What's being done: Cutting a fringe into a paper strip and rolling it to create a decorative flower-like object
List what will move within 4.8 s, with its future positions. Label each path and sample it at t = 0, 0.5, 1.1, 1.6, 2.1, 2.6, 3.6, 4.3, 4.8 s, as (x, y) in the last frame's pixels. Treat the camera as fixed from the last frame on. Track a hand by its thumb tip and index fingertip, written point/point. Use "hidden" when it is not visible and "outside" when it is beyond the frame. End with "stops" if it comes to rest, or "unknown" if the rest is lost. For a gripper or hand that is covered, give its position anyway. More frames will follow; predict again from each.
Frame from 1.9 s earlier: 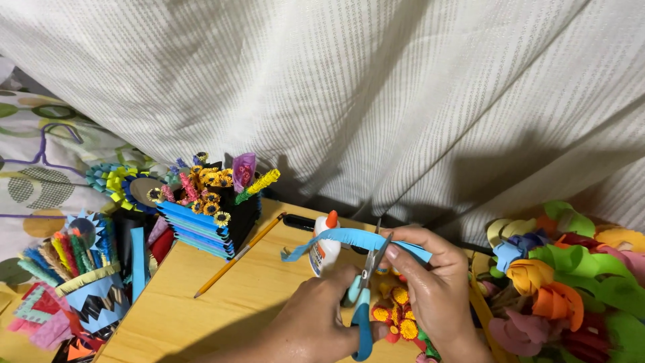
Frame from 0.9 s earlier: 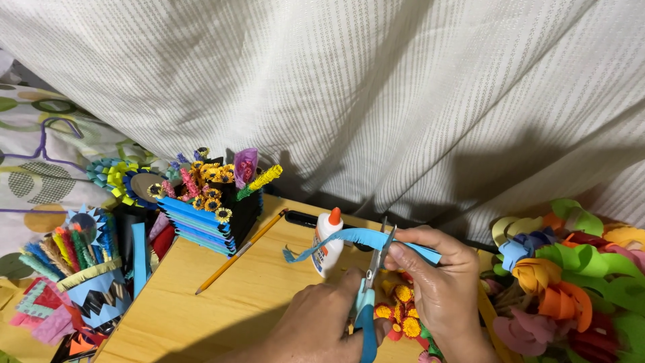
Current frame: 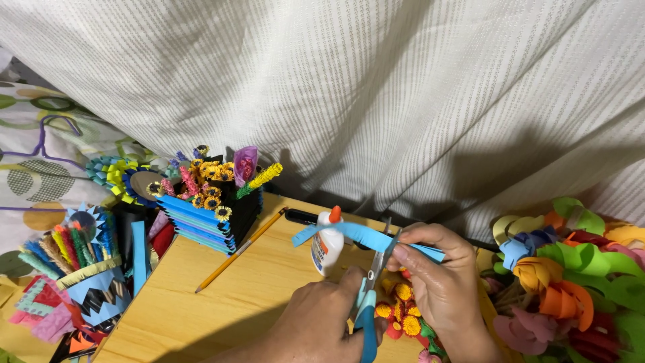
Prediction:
left hand: (376, 326)/(357, 303) (379, 326)/(359, 301) (372, 328)/(361, 303) (361, 324)/(360, 303) (370, 329)/(362, 305) (368, 326)/(358, 303) (376, 323)/(361, 306) (366, 317)/(357, 303) (363, 317)/(356, 302)

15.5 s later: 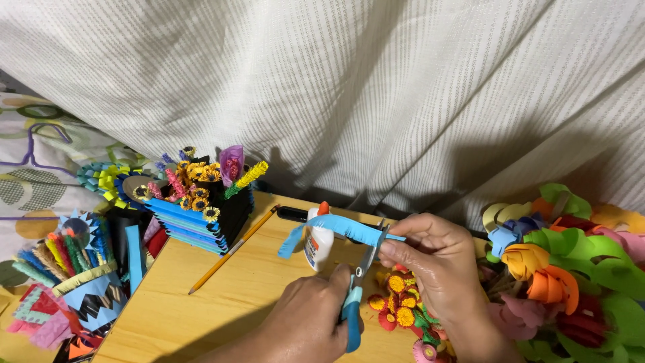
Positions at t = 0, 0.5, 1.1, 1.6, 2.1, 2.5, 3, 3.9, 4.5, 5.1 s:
left hand: (347, 316)/(345, 296) (343, 317)/(345, 294) (347, 326)/(348, 302) (354, 329)/(348, 307) (354, 330)/(350, 309) (346, 323)/(348, 301) (348, 324)/(348, 303) (347, 319)/(348, 302) (346, 320)/(349, 307) (345, 323)/(347, 301)
right hand: (384, 247)/(391, 236) (383, 247)/(390, 236) (383, 249)/(390, 239) (384, 249)/(398, 238) (385, 249)/(410, 242) (384, 249)/(410, 243) (384, 250)/(409, 242) (385, 250)/(410, 242) (387, 249)/(398, 232) (388, 250)/(390, 249)

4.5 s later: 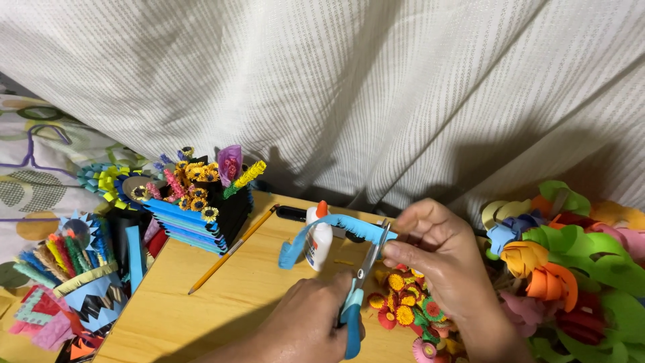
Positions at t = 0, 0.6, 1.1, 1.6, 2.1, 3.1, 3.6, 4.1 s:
right hand: (386, 248)/(396, 230) (386, 248)/(388, 247) (386, 252)/(390, 252) (387, 250)/(387, 252) (389, 250)/(391, 248) stops

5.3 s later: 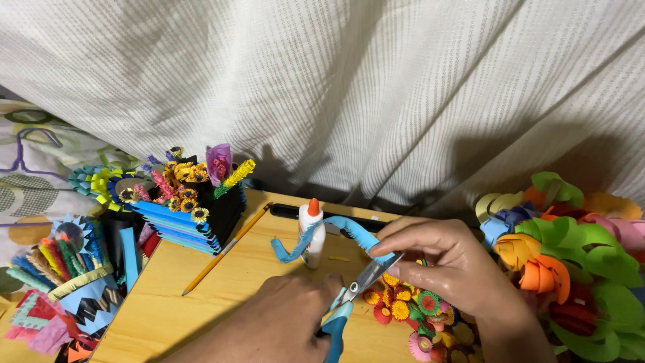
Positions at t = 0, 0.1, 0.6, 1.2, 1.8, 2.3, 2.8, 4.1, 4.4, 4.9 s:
light blue fringed paper strip: (326, 221) (324, 218) (323, 210) (323, 210) (323, 209) (324, 207) (322, 208) (323, 203) stops
right hand: (388, 269)/(375, 253) (391, 268)/(376, 249) (392, 268)/(372, 250) (392, 266)/(368, 252) (389, 264)/(365, 251) (393, 265)/(368, 248) (391, 265)/(366, 250) (394, 266)/(365, 248) stops

